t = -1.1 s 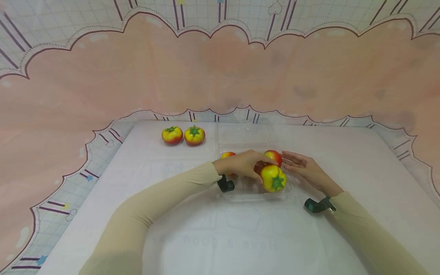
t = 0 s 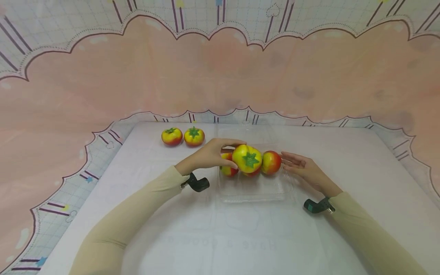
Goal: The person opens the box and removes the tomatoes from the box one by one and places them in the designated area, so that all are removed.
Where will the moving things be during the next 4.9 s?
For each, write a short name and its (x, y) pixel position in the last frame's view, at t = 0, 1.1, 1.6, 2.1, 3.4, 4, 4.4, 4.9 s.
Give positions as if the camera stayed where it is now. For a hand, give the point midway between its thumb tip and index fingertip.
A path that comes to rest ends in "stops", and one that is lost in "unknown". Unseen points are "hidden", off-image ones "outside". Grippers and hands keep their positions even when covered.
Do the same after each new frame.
red and yellow tomato: (247, 159) (205, 146) (190, 139) (175, 136) (149, 136) (150, 141) (150, 142) (150, 144)
left hand: (238, 155) (195, 146) (181, 140) (167, 135) (141, 135) (141, 141) stops

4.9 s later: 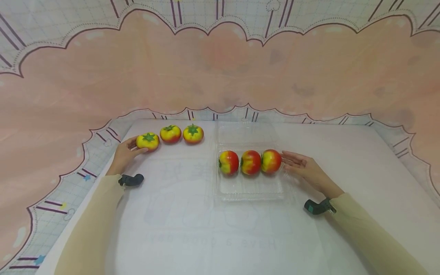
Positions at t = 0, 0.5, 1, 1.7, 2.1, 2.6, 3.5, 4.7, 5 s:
left hand: (139, 142) (141, 142) (140, 143) (134, 143) (128, 138) (136, 132) (177, 135) (216, 151) (218, 152)

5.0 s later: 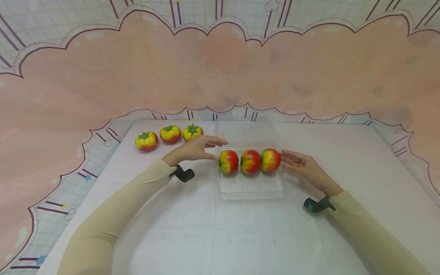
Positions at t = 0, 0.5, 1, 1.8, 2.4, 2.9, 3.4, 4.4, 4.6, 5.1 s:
red and yellow tomato: (228, 162) (228, 162) (228, 162) (229, 162) (229, 164) (230, 165) (231, 168) (232, 178) (232, 180) (233, 182)
left hand: (218, 151) (221, 151) (224, 153) (224, 157) (225, 159) (225, 159) (227, 162) (227, 170) (228, 172) (228, 175)

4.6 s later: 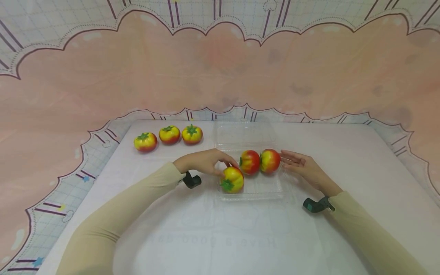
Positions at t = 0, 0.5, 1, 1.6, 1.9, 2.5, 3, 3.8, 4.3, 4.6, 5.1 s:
red and yellow tomato: (232, 180) (232, 182) (234, 184) (232, 183) (232, 180) (232, 176) (234, 176) (231, 166) (216, 157) (204, 151) (185, 145)
left hand: (227, 172) (228, 175) (229, 178) (228, 178) (227, 175) (227, 170) (228, 171) (223, 162) (208, 153) (195, 148) (175, 144)

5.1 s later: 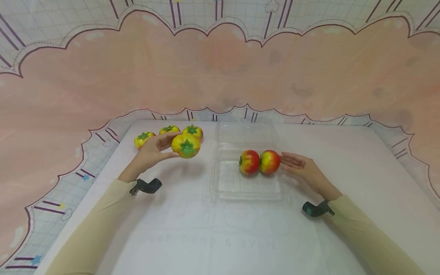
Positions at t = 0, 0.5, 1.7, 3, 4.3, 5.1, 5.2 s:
red and yellow tomato: (186, 145) (168, 145) (149, 149) (139, 158) stops
left hand: (176, 144) (158, 144) (139, 149) (130, 158) (129, 159) (126, 156) (125, 155)

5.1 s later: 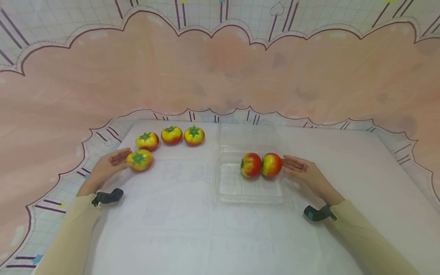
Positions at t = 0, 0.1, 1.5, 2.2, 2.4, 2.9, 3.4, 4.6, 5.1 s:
left hand: (128, 156) (127, 155) (183, 137) (220, 139) (227, 140) (242, 148) (246, 154) (248, 160) (249, 163)

